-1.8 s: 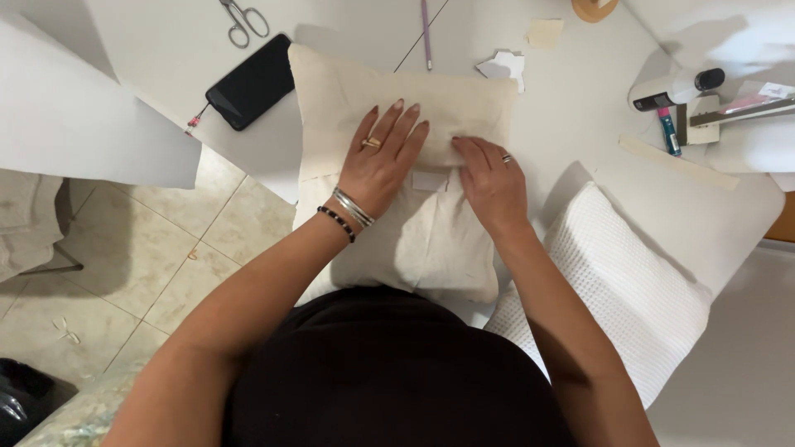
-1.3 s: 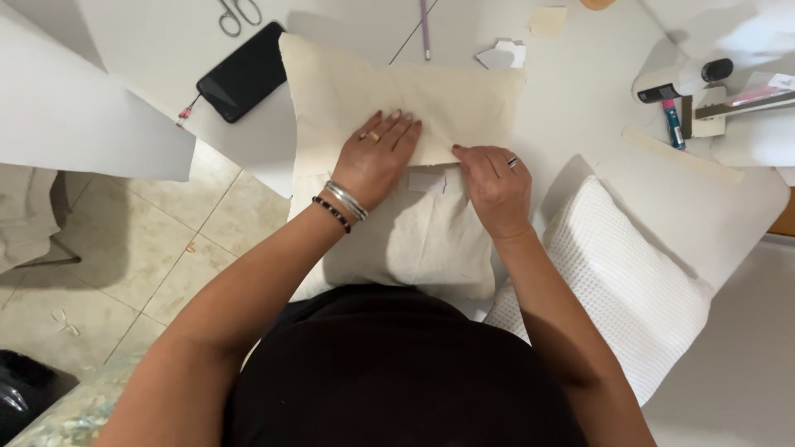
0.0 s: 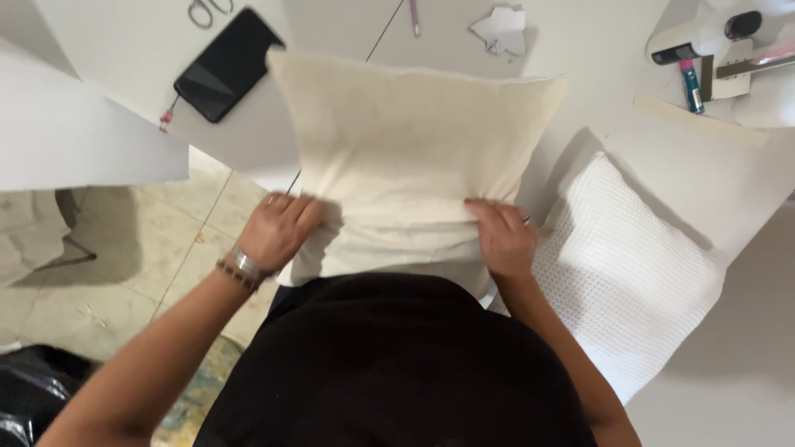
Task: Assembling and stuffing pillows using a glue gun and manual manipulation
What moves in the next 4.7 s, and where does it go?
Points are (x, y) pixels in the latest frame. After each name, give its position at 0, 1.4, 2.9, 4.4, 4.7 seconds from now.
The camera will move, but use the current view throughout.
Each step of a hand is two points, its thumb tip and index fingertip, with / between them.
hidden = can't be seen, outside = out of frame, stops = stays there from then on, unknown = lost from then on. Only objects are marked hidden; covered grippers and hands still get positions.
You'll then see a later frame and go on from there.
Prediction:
cream fabric pillow: (400, 196) (414, 197) (421, 171) stops
left hand: (321, 213)/(319, 206) (407, 206)/(431, 199) (479, 179)/(499, 142) (447, 204)/(459, 167) (408, 213)/(425, 190)
right hand: (477, 207)/(468, 201) (473, 223)/(455, 208) (519, 199)/(525, 171) (465, 136)/(469, 94) (410, 176)/(440, 114)

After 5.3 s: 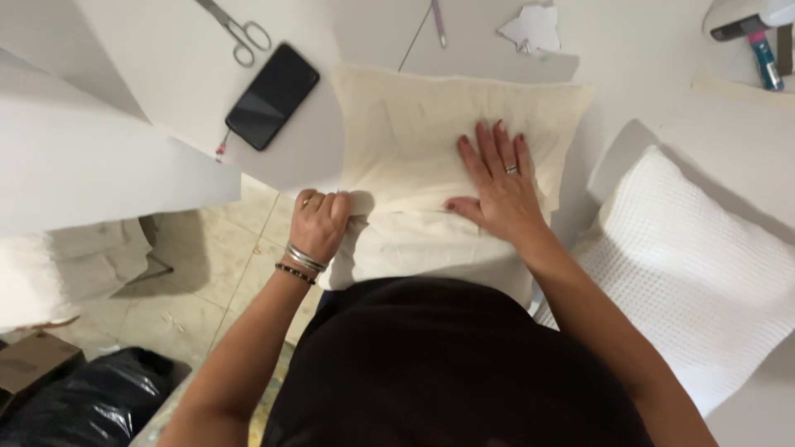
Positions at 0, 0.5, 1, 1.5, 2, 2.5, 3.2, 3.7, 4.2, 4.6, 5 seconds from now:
cream fabric pillow: (445, 194) (435, 193) (426, 188) (420, 190) (423, 194) (423, 199) (443, 193) (443, 200) (457, 189) (469, 193) (467, 189)
left hand: (348, 203)/(341, 207) (336, 196)/(331, 203) (351, 209)/(358, 222) (336, 251)/(338, 258) (339, 285)/(340, 299) (412, 191)/(422, 167) (406, 189)/(379, 145) (403, 187)/(371, 143) (500, 185)/(516, 143) (514, 198)/(517, 147) (509, 198)/(514, 148)
right hand: (443, 206)/(460, 140) (440, 214)/(456, 143) (442, 216)/(461, 145) (440, 210)/(462, 141) (446, 209)/(467, 137) (437, 214)/(461, 142) (445, 198)/(462, 142) (455, 214)/(483, 152) (490, 227)/(536, 179) (554, 225)/(563, 199) (545, 210)/(557, 201)

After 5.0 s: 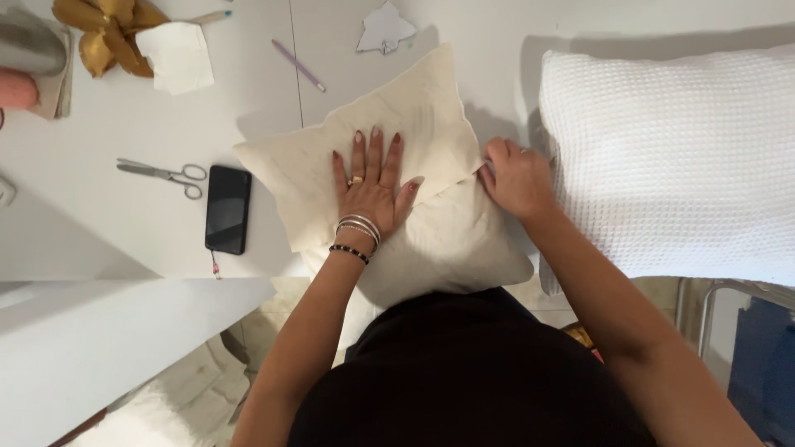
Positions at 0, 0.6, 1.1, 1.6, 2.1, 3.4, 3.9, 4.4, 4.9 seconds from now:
cream fabric pillow: (391, 192) (384, 200) (391, 197) (403, 195) (403, 200) (369, 214) (368, 217) (373, 222) (375, 215)
left hand: (418, 183)/(400, 139) (415, 184)/(395, 138) (417, 184)/(401, 137) (415, 182)/(391, 138) (423, 186)/(396, 137) (398, 246)/(385, 217) (399, 245)/(384, 220) (393, 224)/(385, 211) (385, 196)/(389, 194)
right hand: (484, 168)/(488, 154) (505, 176)/(504, 163) (510, 247)/(504, 243) (540, 262)/(554, 280) (454, 296)/(447, 261) (398, 230)/(381, 210) (408, 233)/(391, 212) (397, 220)/(382, 203) (394, 209)/(388, 207)

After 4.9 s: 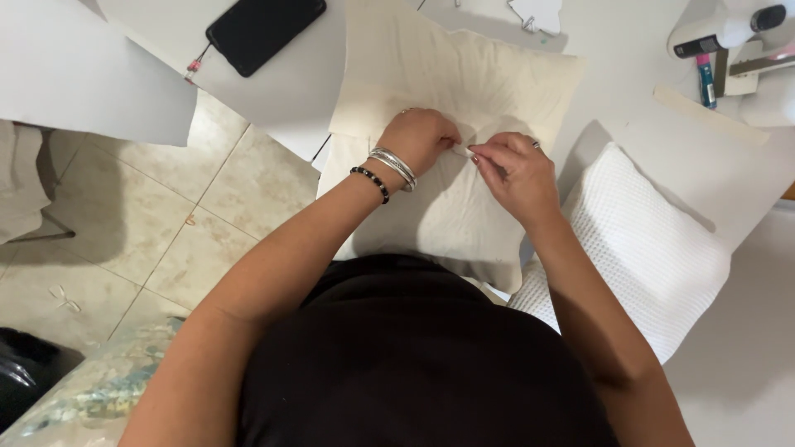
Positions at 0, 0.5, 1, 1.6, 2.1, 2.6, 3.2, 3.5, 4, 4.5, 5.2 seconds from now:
left hand: (451, 142)/(454, 144) (453, 139)/(455, 141) (459, 147)/(459, 148) (458, 145)/(459, 143) (452, 144)/(457, 138) (460, 148)/(458, 144) (456, 146)/(455, 141) (461, 143)/(459, 145) (457, 149)/(466, 151) (465, 136)/(463, 136) (473, 170)/(476, 161)
right hand: (477, 159)/(474, 154) (477, 156)/(474, 152) (483, 152)/(480, 148) (483, 158)/(480, 152) (475, 158)/(480, 148) (484, 157)/(487, 152) (468, 170)/(479, 160) (609, 127)/(614, 122) (605, 125)/(626, 122) (478, 153)/(479, 146) (477, 144)/(479, 143)

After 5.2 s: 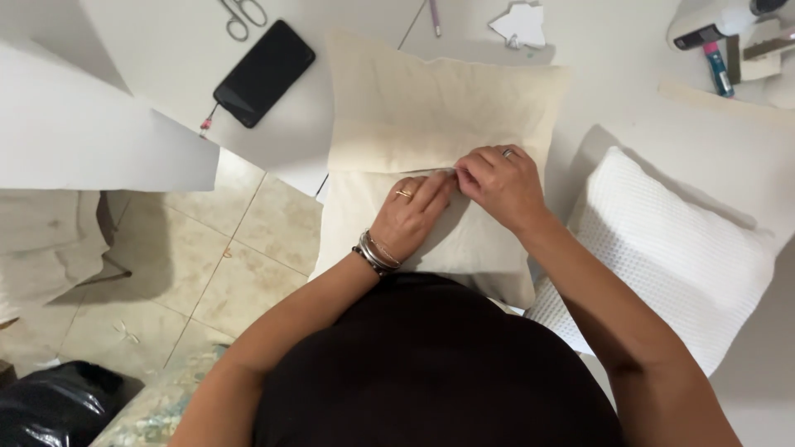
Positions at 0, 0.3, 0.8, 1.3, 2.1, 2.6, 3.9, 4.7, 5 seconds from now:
cream fabric pillow: (435, 171) (438, 168) (442, 172) (447, 172) (453, 162) (449, 163) (471, 163) stops
left hand: (453, 196)/(456, 187) (447, 196)/(452, 186) (448, 197)/(453, 178) (460, 203)/(452, 176) (472, 152)/(449, 162) (465, 155)/(447, 174) (500, 158)/(510, 149) (474, 138)/(492, 133) (474, 169)/(489, 162)
right hand: (463, 167)/(464, 166) (473, 156)/(475, 153) (463, 173)/(466, 158) (480, 167)/(479, 169) (494, 147)/(494, 172) (483, 149)/(489, 172) (563, 154)/(547, 177) (514, 146)/(510, 140) (500, 168)/(500, 171)

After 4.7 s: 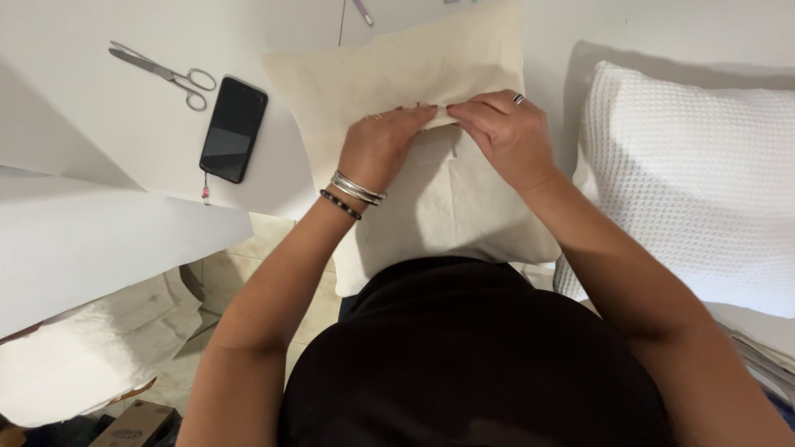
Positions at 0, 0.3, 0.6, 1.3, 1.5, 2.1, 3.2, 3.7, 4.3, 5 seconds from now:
cream fabric pillow: (425, 143) (422, 149) (428, 154) (422, 153) (424, 152) (429, 161) (400, 165) (397, 171) (388, 173) (377, 187)
left hand: (414, 124)/(431, 112) (420, 158)/(433, 144) (430, 170)/(443, 155) (430, 168)/(438, 158) (433, 168)/(440, 158) (435, 179)/(443, 170) (340, 191)/(332, 190) (337, 196)/(346, 198) (315, 205)/(332, 203) (322, 204)/(299, 176)
right hand: (461, 114)/(453, 110) (453, 143)/(455, 145) (462, 157)/(455, 154) (470, 156)/(457, 138) (516, 132)/(503, 109) (544, 137)/(538, 135) (412, 183)/(402, 130) (418, 182)/(411, 126) (431, 179)/(426, 120) (431, 187)/(424, 131)

